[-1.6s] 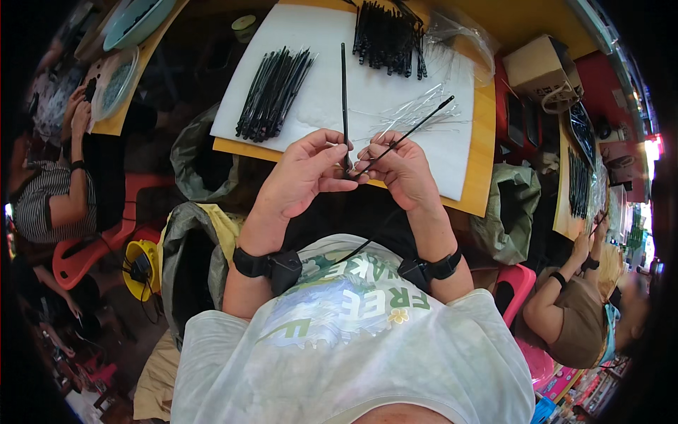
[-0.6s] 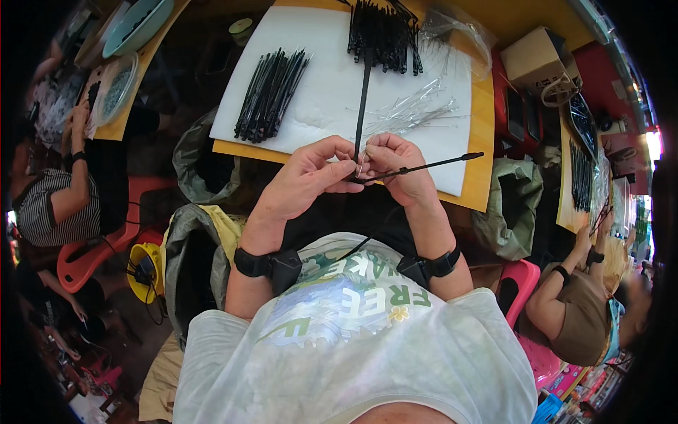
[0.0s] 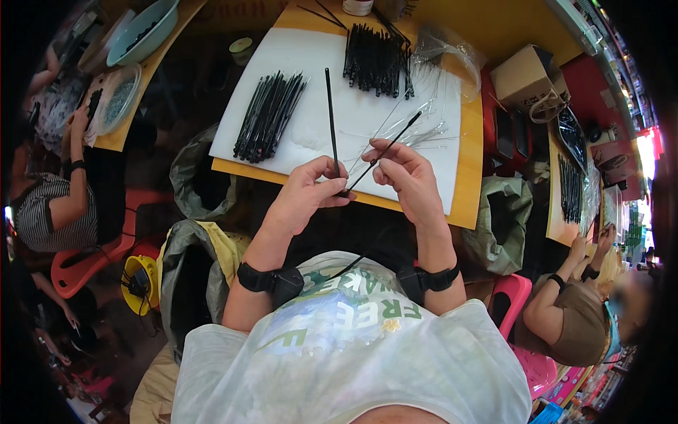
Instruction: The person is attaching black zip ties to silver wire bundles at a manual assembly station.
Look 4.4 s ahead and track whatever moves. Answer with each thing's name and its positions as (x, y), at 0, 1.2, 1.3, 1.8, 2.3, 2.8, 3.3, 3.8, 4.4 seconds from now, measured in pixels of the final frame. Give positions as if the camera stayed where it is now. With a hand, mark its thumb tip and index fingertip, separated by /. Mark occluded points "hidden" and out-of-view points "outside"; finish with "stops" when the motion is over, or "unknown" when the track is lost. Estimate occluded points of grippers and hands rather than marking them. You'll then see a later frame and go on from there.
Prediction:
black hinged plastic rib: (335, 148) (348, 140) (312, 118) (280, 97) hidden hidden hidden hidden hidden
black hinged plastic rib: hidden hidden hidden hidden hidden (345, 86) (304, 148) (296, 147) (301, 139)
thin silver wire: (376, 136) (371, 155) hidden hidden hidden hidden hidden hidden hidden
thin silver wire: hidden hidden hidden hidden hidden hidden hidden (391, 140) (391, 117)
left hand: (344, 179)/(343, 176) (350, 177)/(350, 174) (319, 152)/(321, 146) (283, 114)/(276, 106) (366, 66)/(357, 66) (338, 93)/(340, 99) (305, 164)/(311, 163) (298, 160)/(303, 156) (303, 154)/(309, 150)
right hand: (382, 158)/(372, 143) (380, 154)/(384, 136) (396, 148)/(399, 126) (429, 162)/(435, 148) (422, 163)/(422, 157) (422, 164)/(422, 159) (418, 161)/(418, 153) (393, 141)/(395, 140) (401, 127)/(402, 123)

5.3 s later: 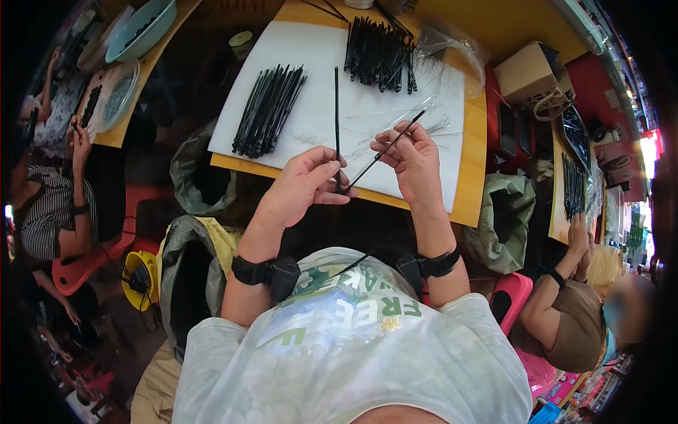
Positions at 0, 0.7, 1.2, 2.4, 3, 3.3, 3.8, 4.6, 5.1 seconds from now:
black hinged plastic rib: (338, 143) (341, 144) (347, 143) (347, 140) (360, 151) (363, 153) (273, 99) hidden hidden
thin silver wire: (381, 138) (372, 157) (364, 164) (390, 135) hidden hidden hidden hidden hidden
left hand: (335, 161)/(342, 164) (337, 160)/(348, 164) (342, 164)/(352, 166) (354, 174)/(354, 173) (357, 184)/(358, 181) (359, 185)/(360, 183) (277, 129)/(272, 115) (356, 74)/(351, 78) (311, 164)/(315, 159)
right hand: (395, 133)/(395, 128) (371, 148)/(372, 146) (372, 148)/(370, 148) (391, 155)/(388, 136) (386, 159)/(381, 155) (378, 158)/(383, 148) (409, 151)/(417, 133) (409, 156)/(409, 148) (429, 150)/(427, 143)

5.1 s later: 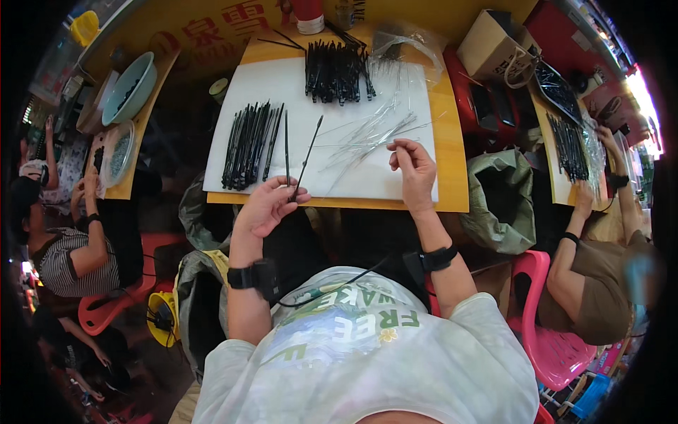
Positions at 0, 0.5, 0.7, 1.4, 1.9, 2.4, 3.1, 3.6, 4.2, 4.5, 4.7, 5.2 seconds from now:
black hinged plastic rib: (288, 167) (275, 170) (270, 169) (288, 143) (308, 146) (311, 146) (306, 148) (308, 153) (336, 157) (336, 158) (279, 138) (285, 132)
thin silver wire: hidden hidden (391, 141) (398, 110) (349, 141) (349, 145) (347, 150) (347, 150) hidden hidden hidden hidden
left hand: (291, 186)/(294, 181) (276, 187)/(283, 183) (271, 184)/(277, 180) (291, 162)/(299, 161) (306, 162)/(318, 161) (309, 166)/(321, 164) (314, 167)/(322, 168) (320, 175)/(322, 175) (336, 189)/(339, 190) (336, 188)/(338, 189) (288, 166)/(289, 162) (283, 130)/(280, 124)
right hand: (398, 148)/(394, 142) (395, 150)/(396, 146) (395, 148)/(395, 143) (394, 119)/(391, 117) (355, 136)/(354, 133) (348, 145)/(345, 145) (353, 141)/(352, 140) (358, 166)/(351, 145) (354, 157)/(360, 151) (351, 155)/(356, 147) (356, 148)/(361, 128) (396, 149)/(396, 138)

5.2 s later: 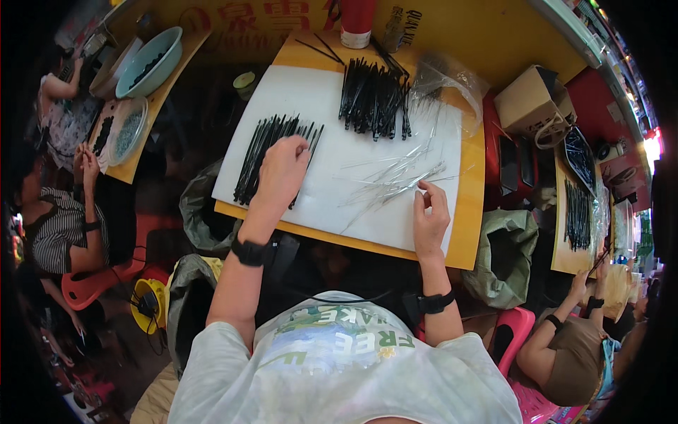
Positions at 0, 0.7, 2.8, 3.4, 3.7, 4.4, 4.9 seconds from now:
black hinged plastic rib: hidden (342, 97) (330, 188) (351, 194) (353, 195) (358, 198) (357, 203)
thin silver wire: hidden hidden (401, 192) (405, 205) (405, 204) (398, 210) (391, 200)
left hand: (308, 152)/(304, 144) (336, 99)/(331, 105) (322, 222)/(325, 211) (347, 209)/(353, 208) (348, 214)/(354, 210) (353, 222)/(360, 217) (360, 227)/(360, 224)
right hand: (418, 195)/(421, 184) (414, 196)/(414, 187) (429, 181)/(429, 176) (395, 197)/(393, 195) (389, 196)/(388, 197) (384, 202)/(383, 201) (397, 197)/(396, 185)

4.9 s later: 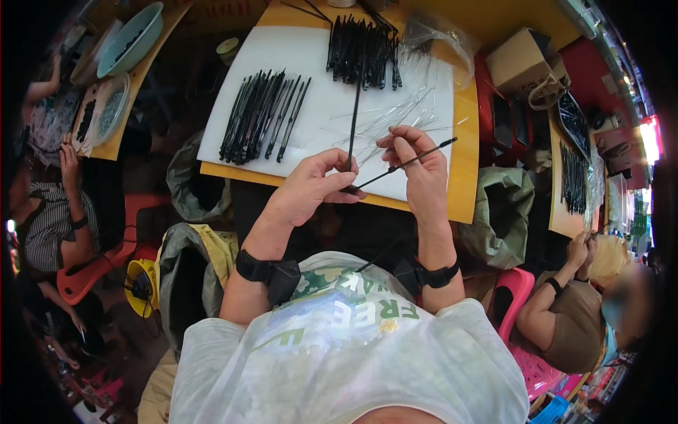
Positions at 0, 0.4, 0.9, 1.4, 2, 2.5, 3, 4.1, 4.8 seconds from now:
black hinged plastic rib: (351, 148) (361, 149) (367, 156) (291, 108) hidden hidden hidden hidden hidden
black hinged plastic rib: hidden hidden hidden hidden hidden hidden hidden (342, 175) (322, 181)
left hand: (355, 174)/(354, 172) (356, 181)/(359, 180) (360, 186)/(360, 184) (285, 135)/(283, 130) (333, 71)/(331, 72) (369, 56)/(359, 57) (339, 46)/(331, 53) (327, 224)/(331, 213) (319, 204)/(326, 197)
right hand: (393, 142)/(391, 130) (390, 161)/(386, 154) (385, 157)/(393, 149) (379, 148)/(392, 123) (408, 153)/(410, 149) (419, 159)/(419, 156) (413, 160)/(411, 159) (369, 168)/(366, 163) (364, 183)/(363, 178)

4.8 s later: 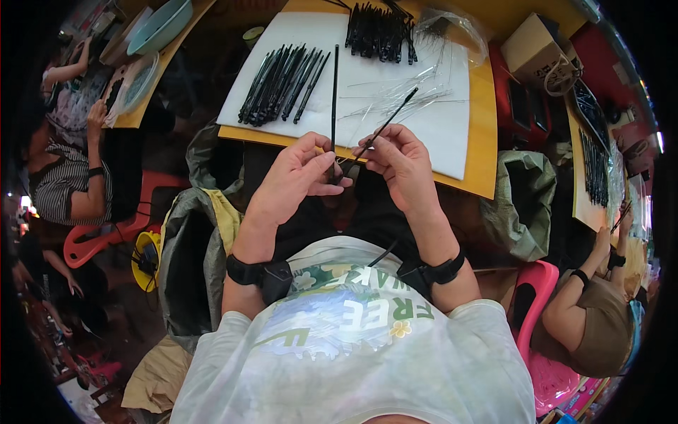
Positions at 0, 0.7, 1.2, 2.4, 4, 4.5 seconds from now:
bunch of black ribs with wires: (279, 85) (279, 85) (279, 85) (279, 85) (305, 63) (298, 57)
left hand: (330, 154)/(337, 151) (339, 155)/(346, 153) (337, 155)/(343, 150) (351, 175)/(350, 173) (318, 82)/(269, 48) (298, 76)/(287, 68)
right hand: (377, 136)/(377, 133) (368, 147)/(364, 146) (379, 141)/(376, 135) (375, 142)/(380, 139) unknown

